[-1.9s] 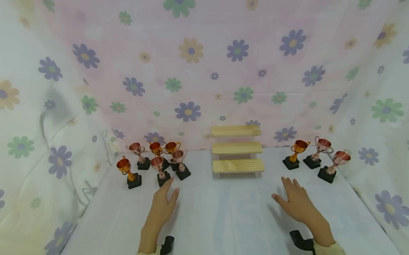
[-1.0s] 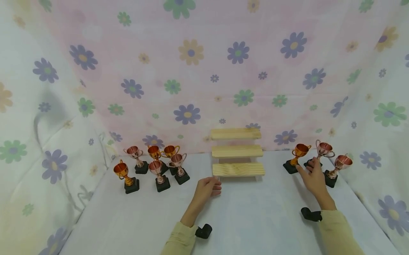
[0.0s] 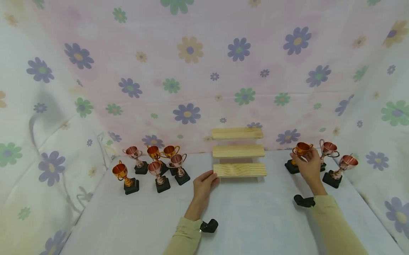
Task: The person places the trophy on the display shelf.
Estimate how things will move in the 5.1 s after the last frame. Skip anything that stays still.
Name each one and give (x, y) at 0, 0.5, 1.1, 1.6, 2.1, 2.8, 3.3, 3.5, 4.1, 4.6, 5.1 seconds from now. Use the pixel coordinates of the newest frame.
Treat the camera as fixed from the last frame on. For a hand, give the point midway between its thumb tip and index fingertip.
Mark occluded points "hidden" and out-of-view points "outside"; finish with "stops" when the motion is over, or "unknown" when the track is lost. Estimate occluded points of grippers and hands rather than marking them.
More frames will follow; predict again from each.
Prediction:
gold trophy with black base: (298, 157) (296, 161) (281, 165) (267, 157) (246, 148) (225, 124) (216, 122) (217, 121) stops
right hand: (293, 149) (290, 153) (274, 153) (258, 147) (237, 138) (219, 121) (211, 119) (210, 117) (212, 114) (212, 117) (232, 124)

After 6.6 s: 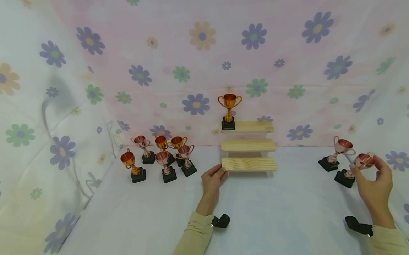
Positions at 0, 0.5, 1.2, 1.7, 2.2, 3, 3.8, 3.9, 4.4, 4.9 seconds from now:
rose-pink trophy with black base: (355, 170) (353, 170) (352, 172) (339, 172) (304, 160) (262, 128) (252, 112) (252, 112) (248, 112) (247, 112)
right hand: (362, 160) (357, 157) (355, 163) (341, 166) (309, 153) (268, 117) (252, 100) (251, 101) (247, 101) (246, 101)

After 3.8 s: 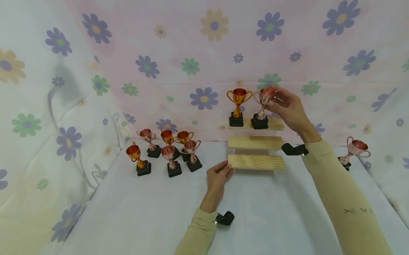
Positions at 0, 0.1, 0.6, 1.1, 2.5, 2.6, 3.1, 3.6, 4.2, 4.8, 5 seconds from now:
rose-pink trophy with black base: (350, 154) (350, 154) (350, 154) (350, 154) (350, 154) (350, 154) (350, 154) (349, 156) (344, 154) (335, 152) (329, 151)
right hand: (263, 96) (262, 97) (258, 97) (257, 97) (335, 127) (347, 131) (362, 150) (351, 150) (344, 143) (334, 143) (329, 142)

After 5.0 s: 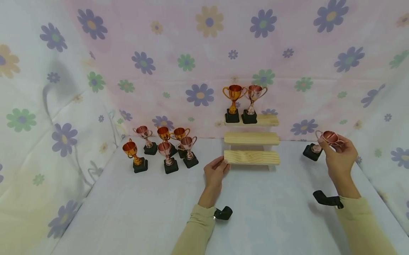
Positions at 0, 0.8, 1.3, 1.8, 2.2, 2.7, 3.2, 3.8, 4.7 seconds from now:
rose-pink trophy with black base: (321, 145) (300, 122) (286, 104) (279, 106) (277, 106) (272, 105) stops
right hand: (321, 137) (301, 113) (285, 95) (278, 96) (278, 96) (271, 94) (271, 95) (283, 109) (270, 160)

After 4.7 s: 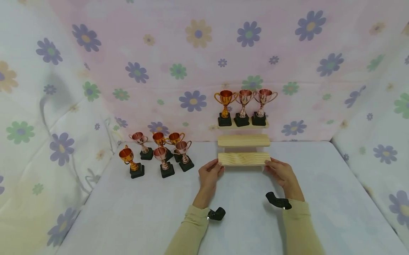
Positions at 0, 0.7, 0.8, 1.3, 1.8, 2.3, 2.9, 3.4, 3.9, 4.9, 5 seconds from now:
left hand: (216, 161) (215, 165) (214, 168) (187, 180) (146, 197) (111, 183) (124, 166) (128, 161) (125, 154) (119, 159) (117, 160)

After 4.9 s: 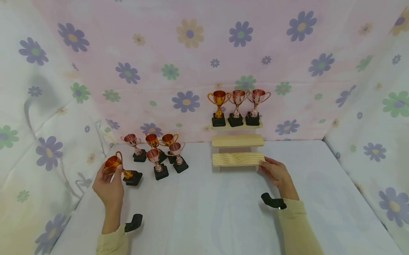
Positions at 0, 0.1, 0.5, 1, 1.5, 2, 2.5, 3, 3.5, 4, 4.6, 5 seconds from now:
gold trophy with black base: (123, 171) (122, 172) (119, 169) (174, 169) (212, 158) (235, 134) (240, 130) (251, 128) (258, 128) stops
left hand: (110, 162) (108, 162) (104, 161) (159, 160) (207, 150) (230, 125) (236, 120) (247, 118) (254, 117) (255, 117) (244, 144) (224, 167)

